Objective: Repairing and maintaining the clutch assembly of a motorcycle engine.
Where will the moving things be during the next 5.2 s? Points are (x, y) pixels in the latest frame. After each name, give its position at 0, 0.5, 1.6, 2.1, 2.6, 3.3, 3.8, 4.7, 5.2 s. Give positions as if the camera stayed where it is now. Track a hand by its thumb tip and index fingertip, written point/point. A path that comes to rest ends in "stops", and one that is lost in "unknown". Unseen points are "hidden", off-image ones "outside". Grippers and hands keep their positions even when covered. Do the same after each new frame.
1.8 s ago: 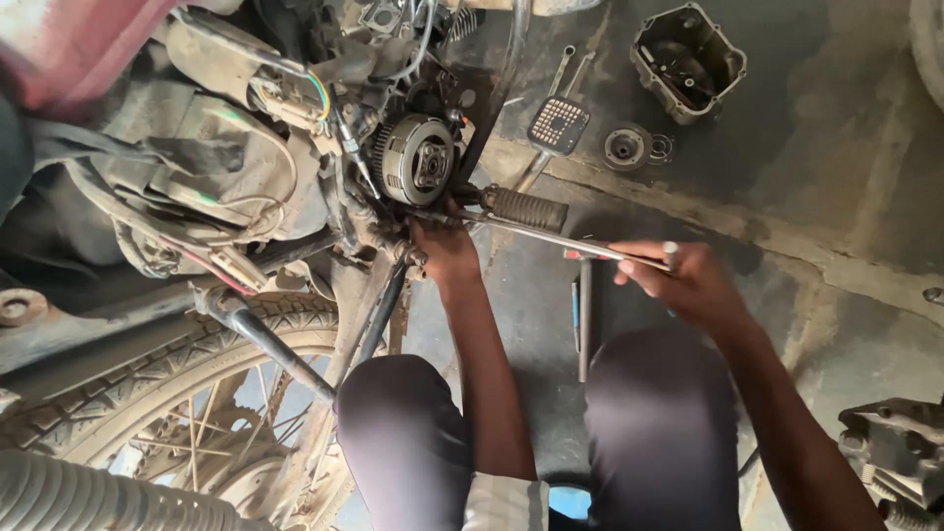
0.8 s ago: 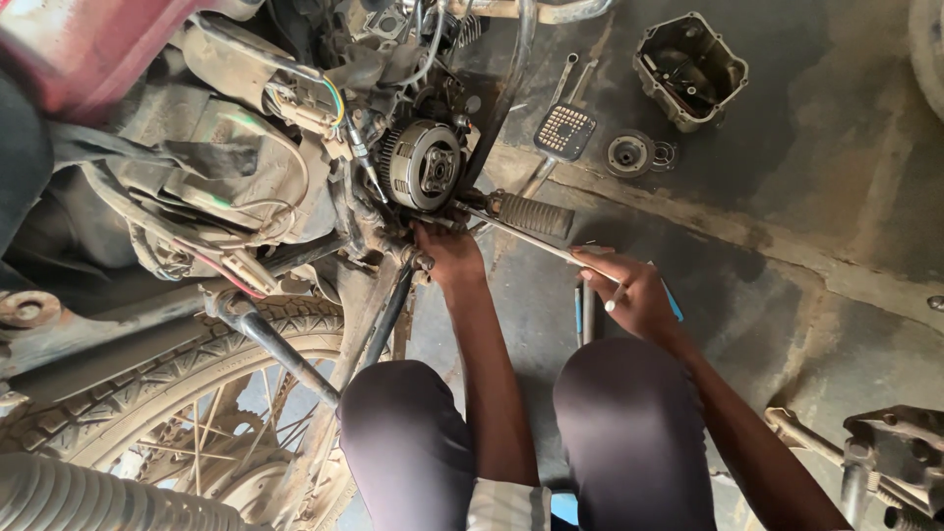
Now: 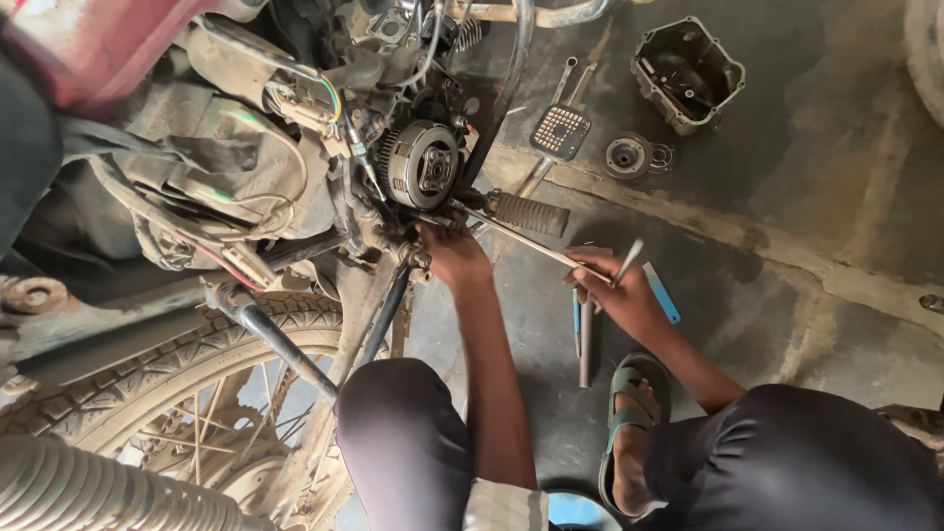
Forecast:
steel T-handle socket wrench: (549, 252) (539, 253) (534, 254) (535, 253) (526, 252) (531, 238) stops
left hand: (416, 228)/(423, 207) (532, 244)/(545, 241) (532, 243)/(537, 240) (531, 243)/(538, 241) (528, 240)/(535, 236) (530, 237)/(533, 233) (536, 239)/(535, 234) stops
right hand: (578, 276)/(569, 258) (595, 257)/(573, 255) (601, 295)/(583, 336) (594, 262)/(591, 292) (587, 281)/(596, 256) (601, 250)/(581, 271) (600, 300)/(572, 277) (563, 289)/(579, 252) (613, 243)/(616, 211)

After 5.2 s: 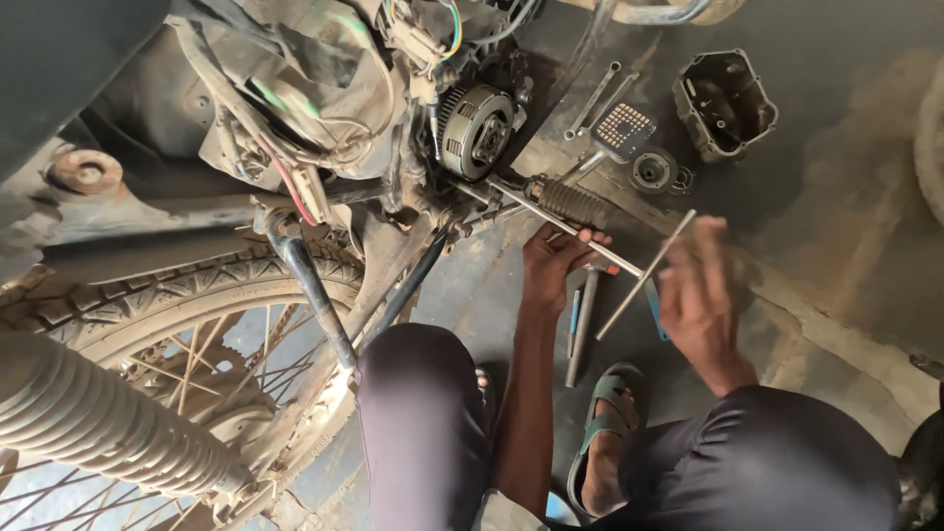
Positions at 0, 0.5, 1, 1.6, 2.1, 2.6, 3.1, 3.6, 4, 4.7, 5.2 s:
steel T-handle socket wrench: (583, 236) (584, 243) (581, 240) (586, 243) (592, 239) (593, 247) (590, 249) (593, 240) (602, 251) (595, 239) (601, 248)
left hand: (589, 234)/(584, 226) (590, 233)/(587, 228) (585, 231)/(584, 228) (584, 232)/(582, 228) (588, 233)/(587, 229) (589, 234)/(589, 231) (585, 233)/(588, 232) (619, 272)/(623, 261) (629, 284)/(649, 263) (604, 241)/(629, 248) (666, 308)/(658, 314)
right hand: (683, 259)/(699, 229) (668, 265)/(659, 262) (654, 265)/(621, 280) (676, 263)/(681, 245) (665, 266)/(627, 289) (683, 262)/(658, 276) (644, 286)/(651, 255) (684, 242)/(652, 267) (677, 229)/(690, 208) (643, 287)/(653, 243) (703, 220)/(686, 230)

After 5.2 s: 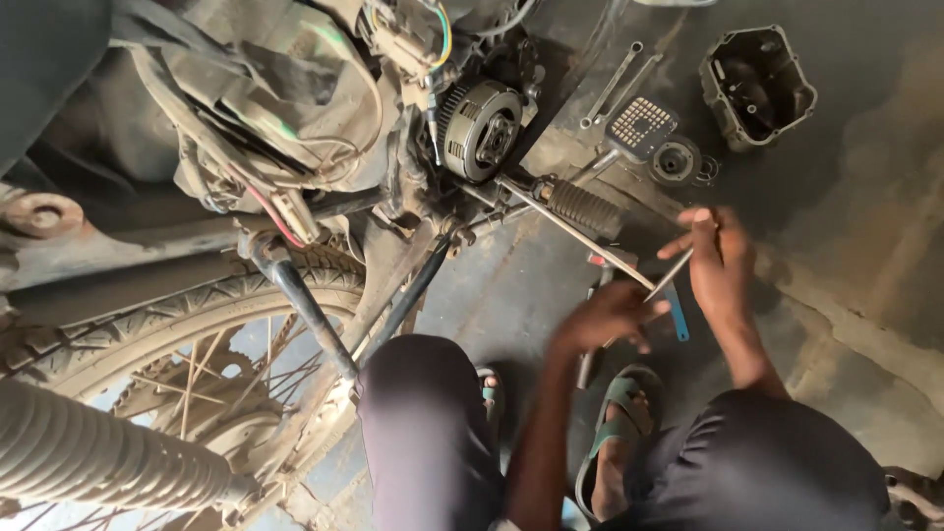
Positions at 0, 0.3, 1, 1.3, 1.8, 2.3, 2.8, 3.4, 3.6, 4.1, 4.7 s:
steel T-handle socket wrench: (594, 246) (589, 250) (587, 245) (592, 256) (586, 257) (579, 245) (579, 254) (591, 264) (589, 261) (593, 262) (585, 276)
left hand: (666, 307)/(658, 311) (606, 262)/(627, 265) (643, 280)/(645, 264) (661, 317)/(658, 324) (609, 268)/(618, 259) (595, 269)/(612, 252) (591, 283)/(617, 271) (615, 274)/(622, 266) (625, 297)/(603, 271) (636, 296)/(656, 282) (604, 286)/(625, 282)
right hand: (702, 215)/(684, 225) (666, 223)/(676, 226) (629, 264)/(631, 251) (695, 202)/(672, 223) (626, 238)/(619, 250) (613, 283)/(613, 256) (660, 197)/(647, 228) (645, 270)/(639, 263) (612, 306)/(629, 265) (670, 190)/(656, 205) (616, 267)/(613, 271)

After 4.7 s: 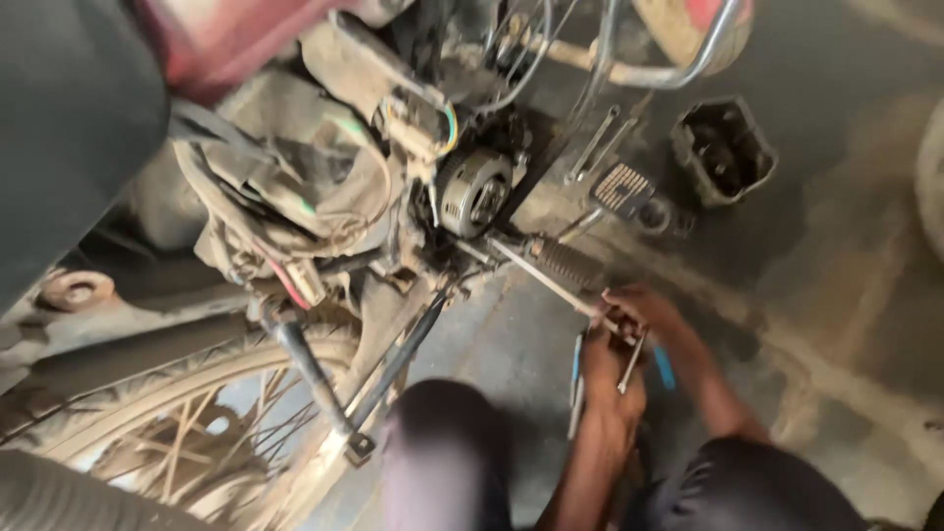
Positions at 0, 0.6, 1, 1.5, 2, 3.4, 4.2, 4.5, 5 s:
left hand: (600, 313)/(620, 310) (630, 307)/(624, 297) (649, 347)/(652, 348) (591, 314)/(607, 311) (598, 310)/(617, 300) (605, 313)/(624, 312) (635, 349)/(636, 349) (621, 344)/(630, 379) (597, 313)/(610, 307)
right hand: (608, 295)/(605, 299) (663, 293)/(632, 289) (669, 267)/(653, 267) (657, 246)/(645, 273) (606, 360)/(608, 308) (604, 295)/(598, 303) (665, 277)/(654, 280) (651, 266)/(638, 283) (610, 314)/(603, 300)

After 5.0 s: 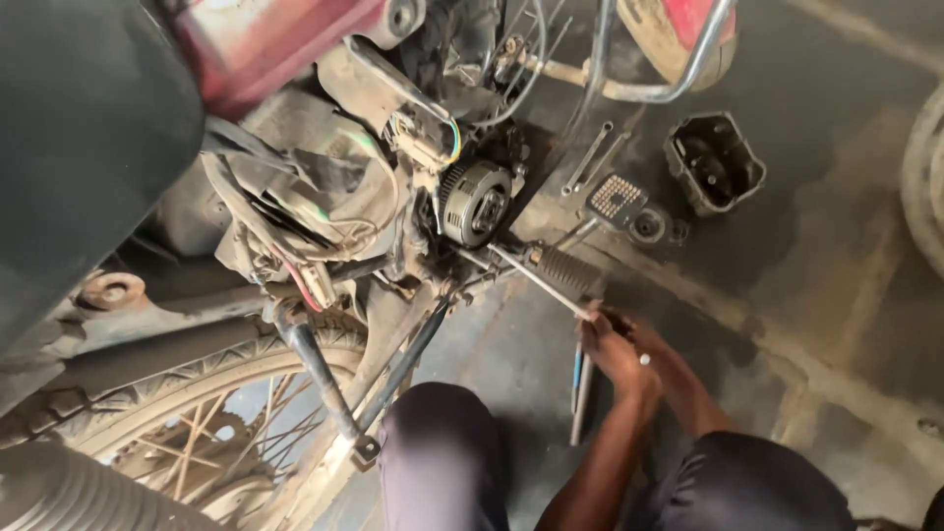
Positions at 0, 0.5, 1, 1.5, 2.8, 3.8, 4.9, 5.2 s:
steel T-handle socket wrench: (580, 308) (593, 303) (591, 301) (578, 300) (575, 298) (569, 296) (553, 294) (559, 295)
left hand: (595, 314)/(608, 307) (634, 341)/(644, 323) (655, 341)/(656, 359) (611, 316)/(621, 316) (595, 323)/(613, 314) (617, 330)/(623, 317) (620, 320)/(626, 313) (605, 330)/(617, 327)
right hand: (610, 315)/(603, 302) (650, 306)/(638, 300) (665, 244)/(648, 263) (617, 277)/(620, 274) (626, 268)/(627, 277) (654, 223)/(636, 242) (619, 283)/(616, 288) (636, 231)/(621, 249)

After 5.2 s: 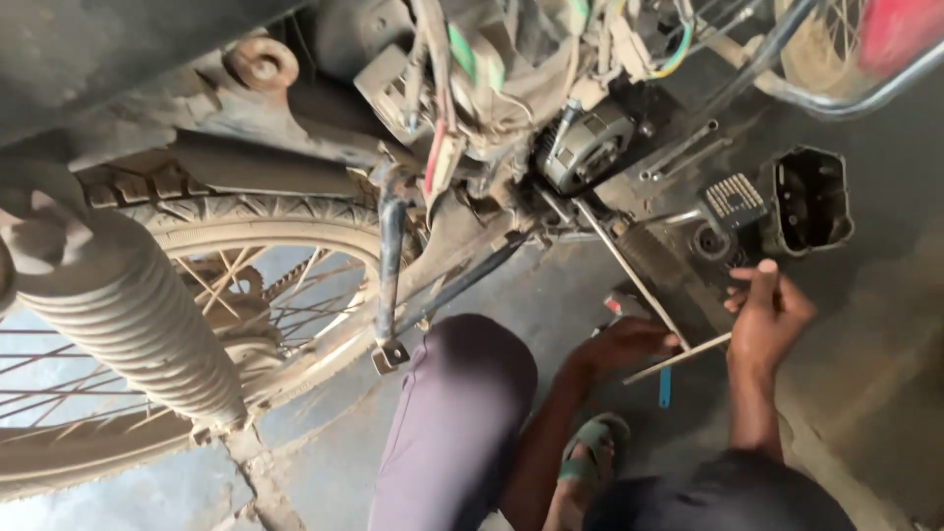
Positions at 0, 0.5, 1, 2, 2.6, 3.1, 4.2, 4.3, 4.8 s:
steel T-handle socket wrench: (643, 291) (622, 299) (643, 298) (670, 309) (664, 306) (674, 303) (692, 323) stops
left hand: (671, 343)/(679, 346) (663, 339)/(665, 333) (689, 345)/(686, 334) (697, 347)/(701, 366) (672, 321)/(699, 326) (680, 316)/(699, 318) (733, 438)/(774, 373) (740, 440)/(775, 381) (766, 417)/(770, 388)
right hand: (767, 263)/(736, 273) (653, 347)/(632, 323) (670, 359)/(670, 328) (782, 284)/(779, 287) (760, 280)/(750, 286) (768, 324)/(764, 309) (672, 359)/(687, 347) (656, 360)/(668, 348) (655, 357)/(657, 352)

